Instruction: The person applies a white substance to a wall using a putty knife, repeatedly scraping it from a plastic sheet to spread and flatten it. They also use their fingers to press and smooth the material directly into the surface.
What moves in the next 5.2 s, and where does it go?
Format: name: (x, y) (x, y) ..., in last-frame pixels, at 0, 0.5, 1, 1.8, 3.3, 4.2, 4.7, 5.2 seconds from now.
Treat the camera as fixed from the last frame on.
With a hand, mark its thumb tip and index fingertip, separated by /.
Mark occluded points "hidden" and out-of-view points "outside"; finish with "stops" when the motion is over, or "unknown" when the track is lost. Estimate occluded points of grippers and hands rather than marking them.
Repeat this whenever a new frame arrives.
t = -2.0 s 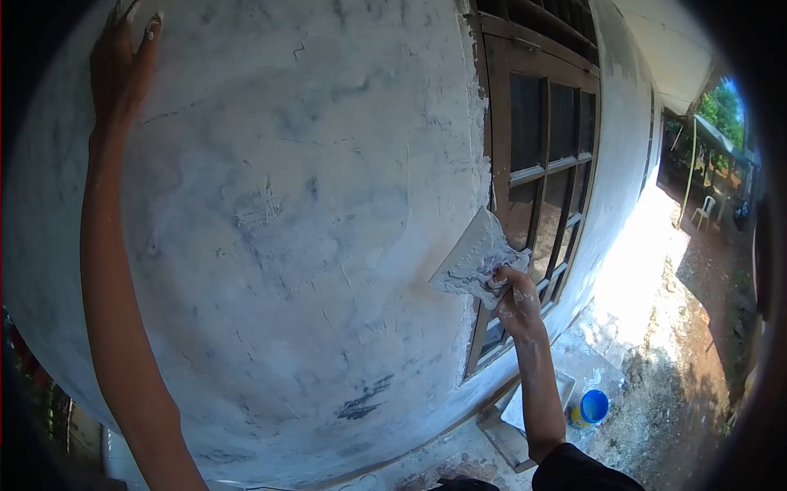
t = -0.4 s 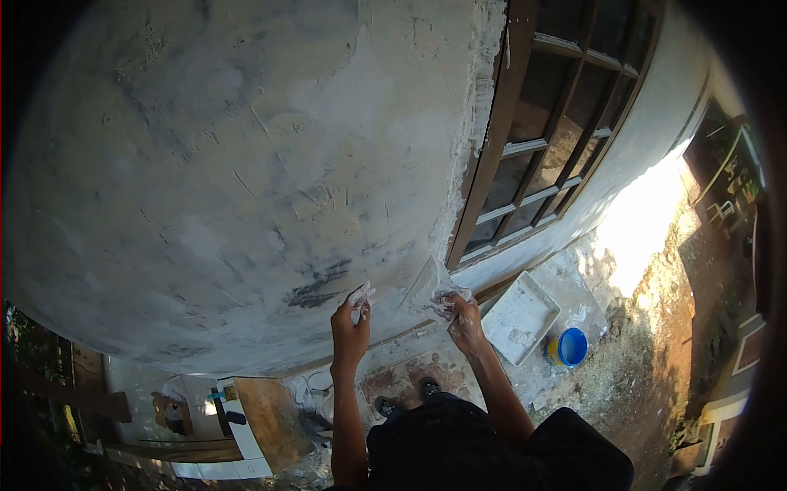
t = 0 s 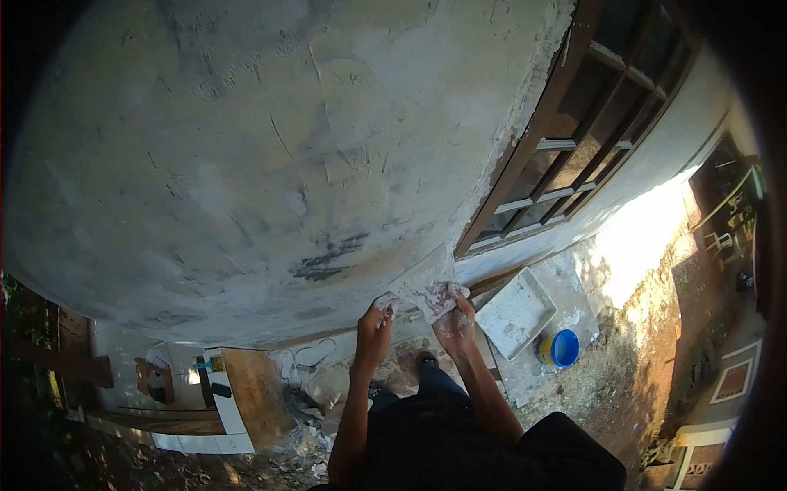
putty-covered flat scraper: (428, 282) (427, 271) (407, 291) (337, 308) (329, 258) (348, 277) (333, 253) (330, 262)
left hand: (390, 310)/(390, 304) (424, 309)/(419, 301) (413, 323)/(401, 322) (328, 331)/(328, 325) (274, 321)/(277, 313) (274, 320)/(278, 311) (277, 313)/(280, 305) (286, 310)/(291, 303)
right hand: (454, 291)/(439, 279) (455, 273)/(437, 267) (426, 303)/(417, 295) (346, 318)/(341, 314) (305, 274)/(321, 263) (329, 296)/(347, 286) (315, 272)/(331, 253) (324, 285)/(319, 267)

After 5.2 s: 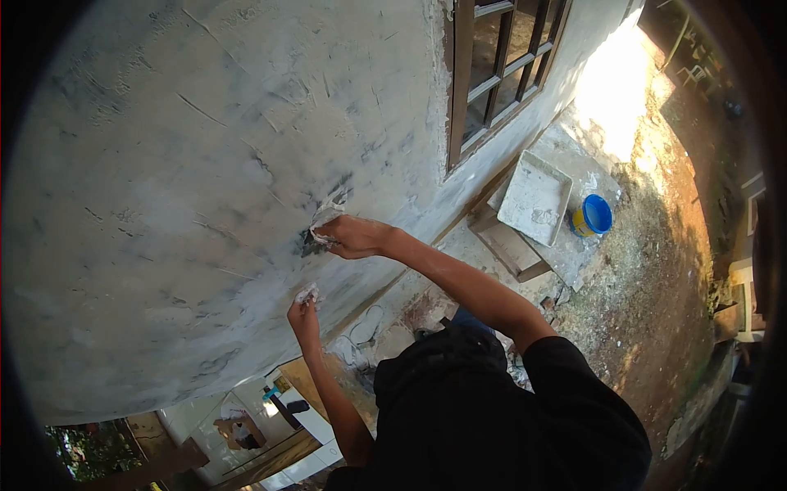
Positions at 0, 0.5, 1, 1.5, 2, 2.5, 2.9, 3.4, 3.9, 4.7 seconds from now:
putty-covered flat scraper: (327, 222) (352, 240) (352, 204) (331, 223) (350, 216) (331, 241) (373, 204) (328, 245) (339, 222) (345, 226)
left hand: (311, 295)/(313, 286) (326, 291)/(328, 281) (325, 300)/(326, 290) (314, 312)/(315, 303) (313, 307)/(315, 298) (309, 307)/(310, 299) (306, 309)/(308, 300) (309, 312)/(311, 303) (310, 315)/(312, 307) (314, 318)/(316, 309)
right hand: (333, 248)/(319, 233) (380, 256)/(368, 241) (353, 236)/(364, 203) (329, 260)/(330, 223) (349, 246)/(360, 208) (338, 268)/(336, 236) (365, 232)/(373, 204) (339, 275)/(334, 246) (339, 255)/(336, 223) (351, 255)/(346, 227)

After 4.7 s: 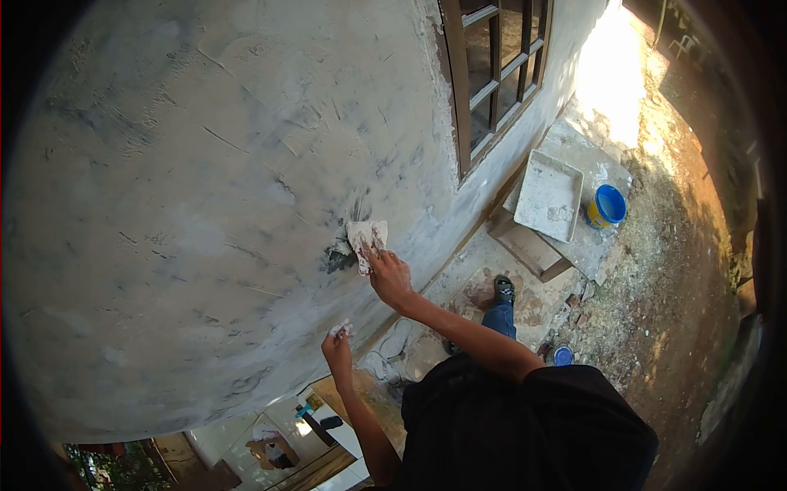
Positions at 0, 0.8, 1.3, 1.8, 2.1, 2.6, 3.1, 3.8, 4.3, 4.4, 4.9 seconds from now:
putty-covered flat scraper: (366, 241) (374, 246) (359, 252) (367, 261) (342, 274) (324, 267) (364, 220) (351, 262) (367, 224) (360, 234) (384, 232)
left hand: (343, 331)/(345, 323) (308, 298)/(298, 275) (297, 285)/(276, 257) (296, 283)/(281, 255) (298, 286)/(282, 258) (287, 296)/(264, 271) (291, 298)/(264, 275) (295, 306)/(267, 285) (299, 299)/(272, 276) stops
right hand: (375, 268)/(368, 241) (388, 268)/(382, 244) (373, 274)/(368, 249) (371, 283)/(367, 267) (348, 279)/(339, 279) (328, 298)/(328, 278) (355, 251)/(365, 224) (359, 287)/(357, 264) (371, 258)/(374, 232) (360, 267)/(362, 242) (398, 253)/(392, 229)

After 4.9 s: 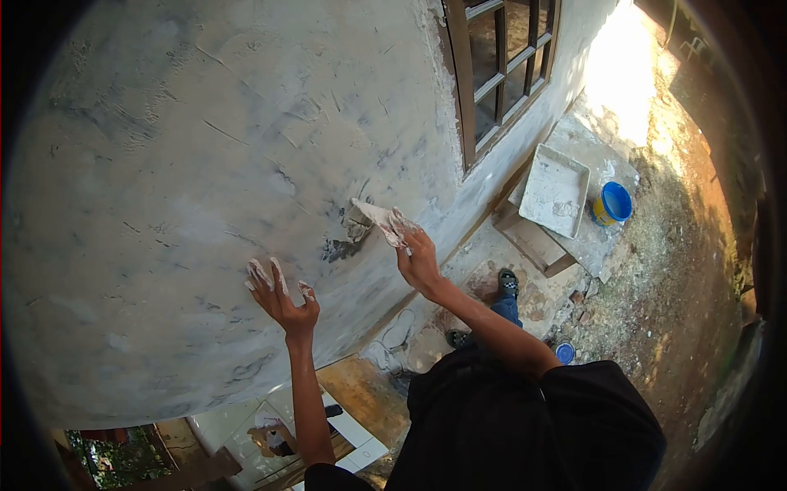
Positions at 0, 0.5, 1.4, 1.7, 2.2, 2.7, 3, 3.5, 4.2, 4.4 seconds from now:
putty-covered flat scraper: (385, 222) (361, 223) (352, 253) (381, 207) (393, 216) (377, 249) (371, 230) (389, 188) (367, 205) (339, 272)
right hand: (398, 244)/(392, 220) (368, 251)/(363, 222) (369, 280)/(353, 255) (388, 241)/(381, 212) (395, 244)/(390, 219) (390, 269)/(379, 249) (375, 259)/(370, 231) (399, 223)/(394, 194) (374, 242)/(364, 210) (355, 296)/(339, 275)

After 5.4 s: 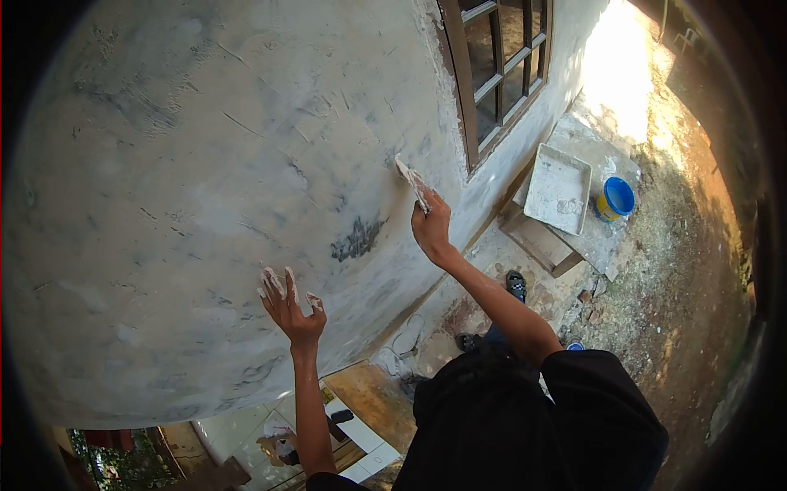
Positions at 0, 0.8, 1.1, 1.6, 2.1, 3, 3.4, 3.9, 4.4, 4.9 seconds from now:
putty-covered flat scraper: (411, 182) (385, 179) (361, 264) (357, 262) (376, 229) (367, 254) (343, 263) (383, 242) (364, 261) (368, 252)
right hand: (418, 209)/(411, 183) (391, 213)/(385, 179) (381, 281)/(365, 257) (368, 287)/(357, 261) (359, 252)/(368, 235) (370, 271)/(365, 262) (349, 281)/(345, 276) (384, 260)/(377, 249) (381, 276)/(370, 260) (374, 268)/(371, 253)

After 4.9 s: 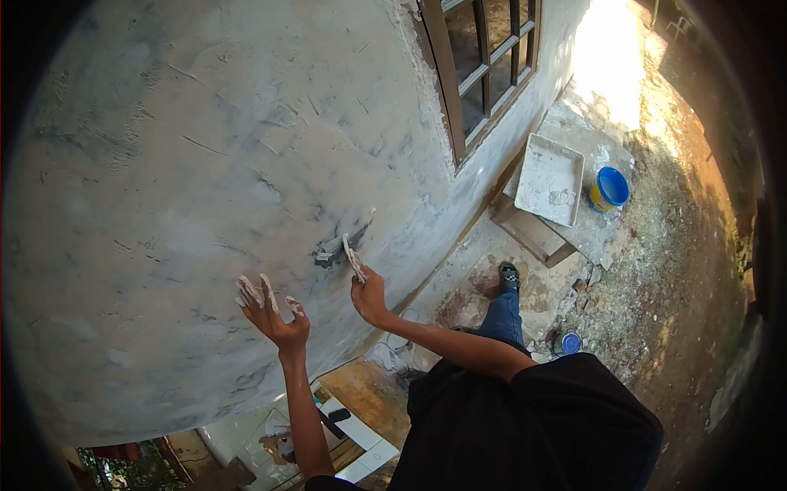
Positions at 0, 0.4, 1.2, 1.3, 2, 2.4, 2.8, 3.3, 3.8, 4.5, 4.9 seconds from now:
putty-covered flat scraper: (352, 258) (398, 215) (383, 231) (367, 231) (359, 238) (405, 202) (348, 264) (353, 249) (378, 181) (379, 189) (354, 252)
left hand: (286, 298)/(263, 276) (284, 298)/(263, 273) (291, 301)/(271, 276) (293, 301)/(273, 276) (290, 303)/(270, 279) (289, 302)/(269, 277) (292, 304)/(271, 280) (290, 305)/(269, 280) (288, 306)/(266, 284) (286, 309)/(262, 284) (286, 318)/(262, 296)
right hand: (359, 274)/(355, 259) (397, 236)/(391, 222) (379, 258)/(377, 239) (368, 258)/(365, 237) (364, 264)/(360, 239) (403, 221)/(400, 214) (364, 278)/(355, 262) (364, 265)/(357, 248) (383, 210)/(375, 181) (391, 217)/(381, 190) (371, 272)/(354, 252)

